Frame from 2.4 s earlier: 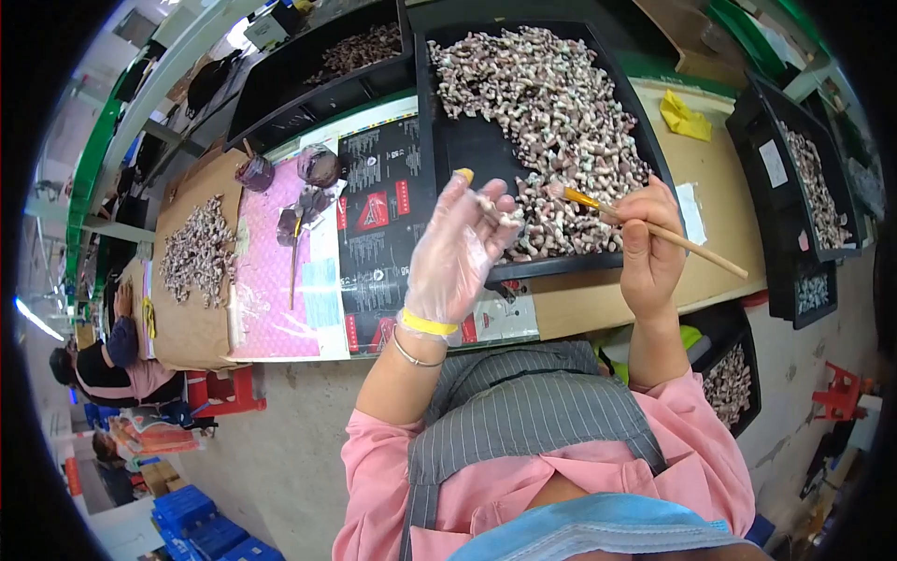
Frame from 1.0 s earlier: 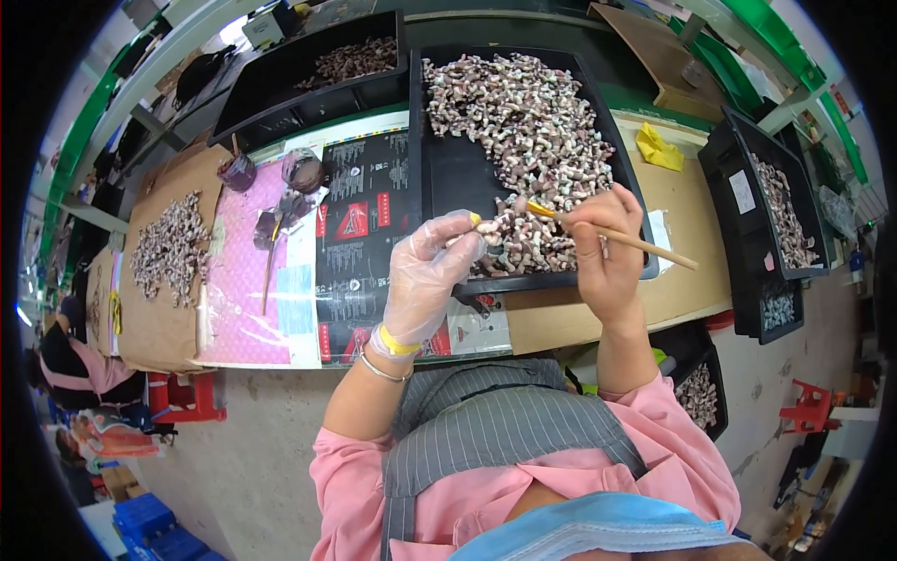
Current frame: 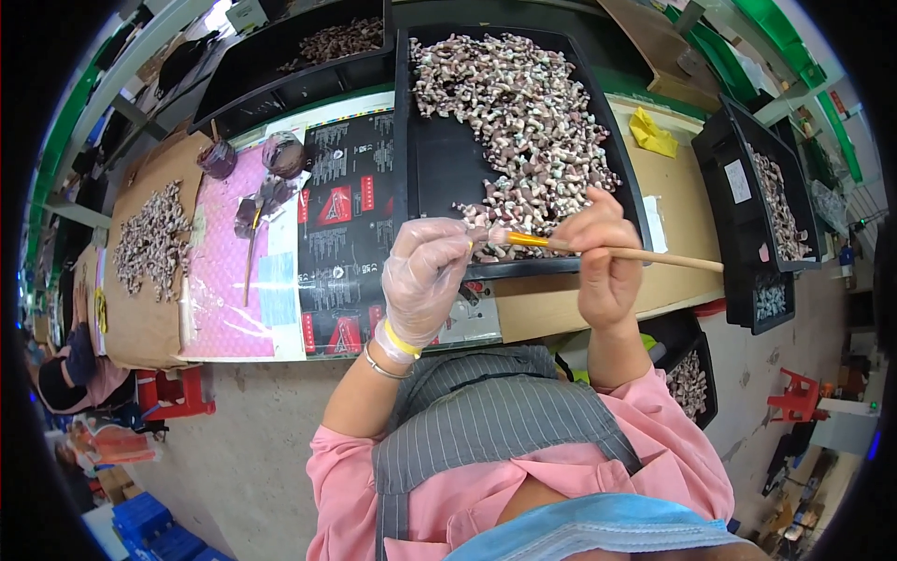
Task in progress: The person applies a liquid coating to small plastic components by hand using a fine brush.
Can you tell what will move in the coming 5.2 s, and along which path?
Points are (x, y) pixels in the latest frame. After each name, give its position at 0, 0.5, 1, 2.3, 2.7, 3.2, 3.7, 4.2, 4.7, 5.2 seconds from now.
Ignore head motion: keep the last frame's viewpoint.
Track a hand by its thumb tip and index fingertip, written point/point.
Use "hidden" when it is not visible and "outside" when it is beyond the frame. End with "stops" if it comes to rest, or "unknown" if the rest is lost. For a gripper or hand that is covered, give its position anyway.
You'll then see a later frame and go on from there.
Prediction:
wooden-handled brush with gold ferrule: (605, 250) (600, 243) (595, 233) (660, 186) (665, 202) (650, 140) (644, 127) (657, 174) (578, 230) (570, 209)
left hand: (468, 242)/(466, 241) (470, 251)/(472, 246) (468, 255)/(478, 250) (481, 164)/(477, 159) (519, 229)/(510, 212) (540, 172)/(530, 162) (532, 177)/(527, 168) (460, 207)/(457, 199) (441, 223)/(435, 207) (443, 218)/(428, 215)
right hand: (584, 249)/(571, 242) (562, 233)/(560, 231) (558, 230)/(553, 230) (666, 207)/(656, 181) (656, 193)/(646, 170) (642, 141)/(628, 120) (634, 131)/(630, 120) (643, 172)/(635, 159) (553, 231)/(550, 223) (543, 213)/(540, 205)

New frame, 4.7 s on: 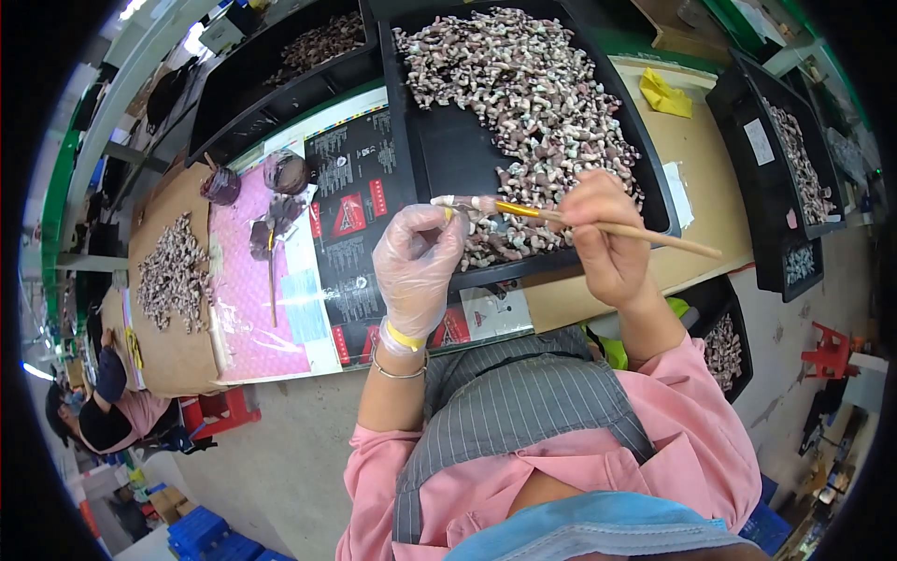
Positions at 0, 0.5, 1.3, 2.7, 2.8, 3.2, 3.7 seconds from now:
wooden-handled brush with gold ferrule: (597, 224) (587, 201) (591, 219) (618, 178) (618, 170) (654, 152) (630, 225)
small mauve and white plastic figurine: (455, 203) (451, 209) (456, 216) (486, 215) (466, 203) (450, 179) (473, 190)
left hand: (454, 224)/(445, 211) (455, 220)/(439, 221) (447, 230)/(431, 234) (478, 228)/(470, 215) (472, 214)/(460, 197) (447, 167)/(439, 151) (470, 214)/(453, 171)
right hand: (570, 228)/(566, 219) (558, 207)/(554, 199) (552, 213)/(554, 212) (603, 175)/(595, 177) (609, 166)/(598, 164) (642, 150)/(629, 142) (600, 218)/(601, 213)

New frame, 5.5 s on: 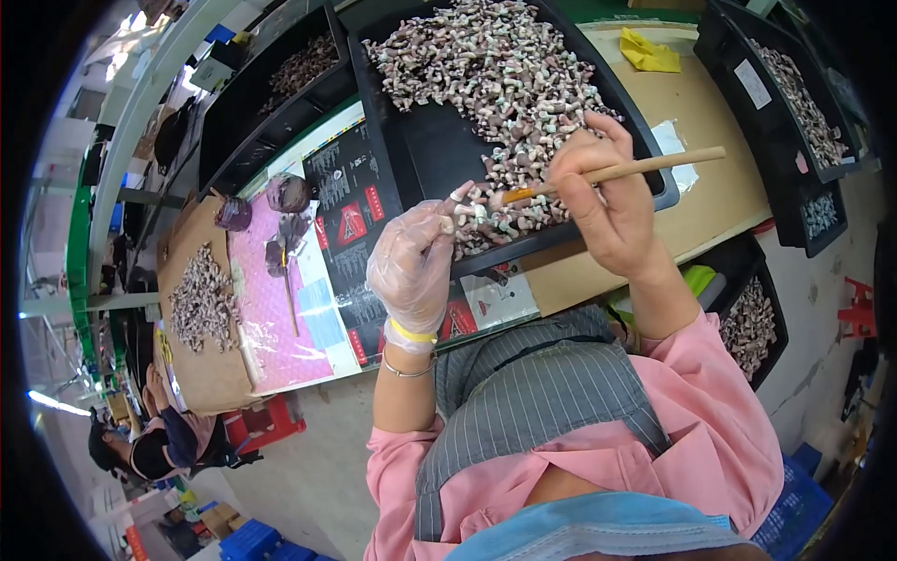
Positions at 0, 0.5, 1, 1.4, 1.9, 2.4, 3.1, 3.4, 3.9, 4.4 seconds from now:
wooden-handled brush with gold ferrule: (607, 174) (586, 206) (607, 195) (578, 139) (629, 130) (651, 121) (640, 118) (594, 149) (559, 183) (528, 214)
small mauve and white plastic figurine: (460, 202) (462, 212) (458, 216) (454, 220) (290, 72) hidden hidden hidden hidden hidden
small mauve and white plastic figurine: hidden hidden hidden hidden hidden hidden (472, 167) (437, 210) (444, 225) (443, 237)
left hand: (443, 219)/(437, 224) (446, 227)/(443, 226) (448, 227)/(432, 226) (436, 224)/(432, 228) (291, 83)/(271, 79) (493, 171)/(493, 145) (460, 183)/(453, 174) (433, 223)/(403, 192) (438, 241)/(425, 239) (439, 258)/(446, 258)
right hand: (549, 188)/(550, 182) (531, 216)/(532, 211) (551, 198)/(554, 194) (537, 157)/(531, 161) (599, 121)/(596, 121) (623, 109)/(618, 102) (614, 109)/(608, 104) (583, 148)/(570, 144) (516, 195)/(515, 190) (484, 225)/(487, 220)

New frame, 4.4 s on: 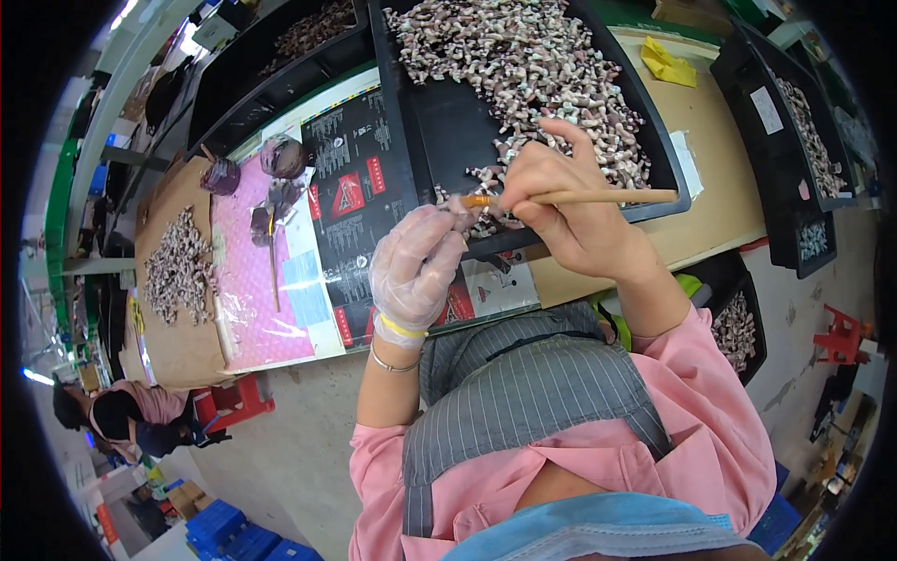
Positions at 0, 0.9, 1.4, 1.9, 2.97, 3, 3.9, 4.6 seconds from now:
wooden-handled brush with gold ferrule: (563, 198) (584, 200) (587, 222) (615, 178) (593, 177) (603, 170) (603, 175) (571, 275)
small mauve and white plastic figurine: (458, 213) (457, 222) (450, 187) (455, 186) (442, 185) (434, 188) (439, 208) (433, 202)
left hand: (449, 235)/(462, 234) (454, 246)/(459, 243) (432, 216)/(417, 211) (430, 216)/(413, 213) (429, 213)/(415, 194) (427, 212)/(414, 186) (442, 222)/(431, 189) (441, 207)/(413, 177)
right hand: (516, 203)/(519, 199) (535, 201)/(537, 198) (540, 223)/(538, 213) (555, 173)/(555, 168) (536, 187)/(536, 181) (541, 177)/(541, 172) (543, 187)/(548, 187) (520, 269)/(527, 252)

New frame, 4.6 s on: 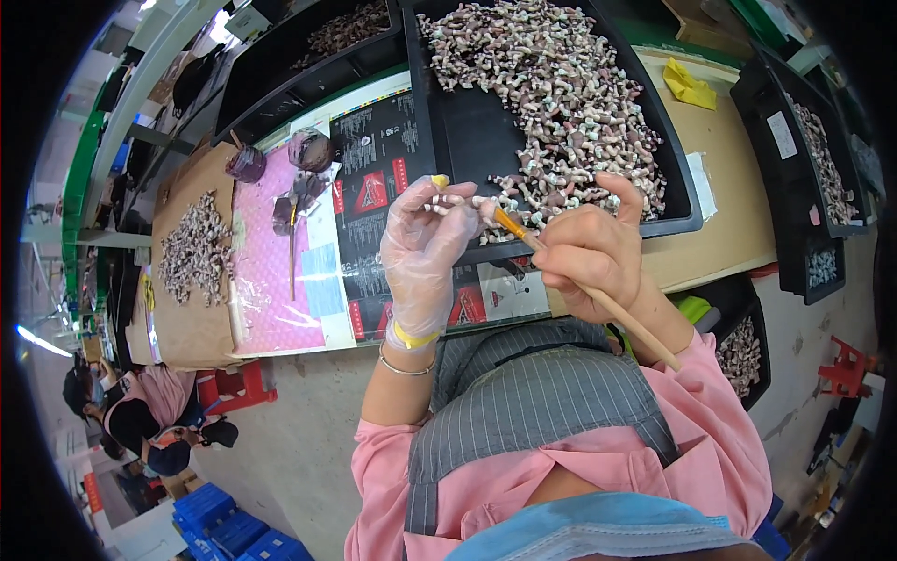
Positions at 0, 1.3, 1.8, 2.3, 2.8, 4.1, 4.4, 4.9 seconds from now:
wooden-handled brush with gold ferrule: (582, 282) (573, 262) (595, 240) (626, 206) (608, 194) (594, 210) (587, 211) (666, 196)
small mauve and white plastic figurine: (454, 205) (460, 201) (466, 202) (480, 219) (480, 228) (456, 243) (434, 245) (365, 109)
left hand: (461, 210)/(437, 179) (437, 213)/(426, 209) (446, 218)/(427, 210) (465, 241)/(464, 250) (476, 251)/(471, 257) (469, 248)/(445, 259) (447, 246)/(417, 255) (364, 130)/(355, 124)
right hand: (534, 273)/(541, 257) (521, 253)/(525, 245) (538, 230)/(542, 226) (585, 209)/(580, 200) (563, 208)/(561, 207) (560, 230)/(550, 221) (548, 225)/(542, 216) (650, 186)/(645, 176)

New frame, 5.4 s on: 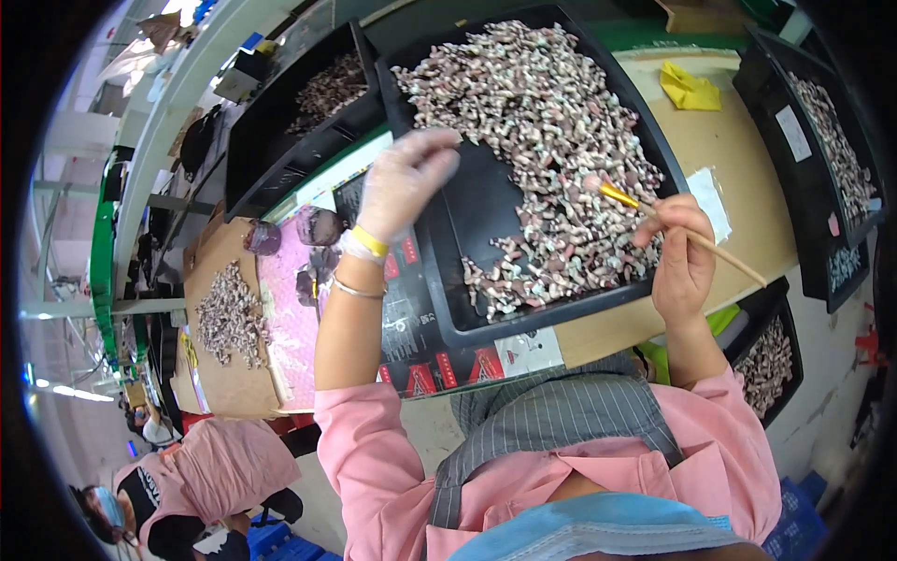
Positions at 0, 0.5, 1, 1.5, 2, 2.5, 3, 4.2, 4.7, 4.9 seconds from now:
wooden-handled brush with gold ferrule: (676, 227) (681, 240) (682, 236) (673, 241) (618, 317) (649, 292) (644, 272) (670, 277) (632, 272) (622, 274)
small mauve and white plastic figurine: hidden hidden hidden (506, 247) (498, 270) (512, 269) (512, 280) (503, 261) (502, 255) (488, 242)
left hand: (451, 163)/(445, 132) (530, 197)/(505, 164) (532, 224)/(518, 212) (494, 253)/(490, 247) (481, 282)/(477, 283) (492, 280)/(491, 273) (485, 281)/(491, 266) (477, 264)/(475, 253) (501, 279)/(493, 276) (509, 284)/(501, 285)
right hand: (676, 230)/(659, 212) (670, 242)/(657, 221) (669, 234)/(656, 214) (665, 240)/(649, 225) (571, 327)/(565, 305) (607, 302)/(602, 286) (596, 293)/(588, 284) (625, 282)/(620, 280) (610, 275)/(597, 254) (593, 264)/(583, 250)

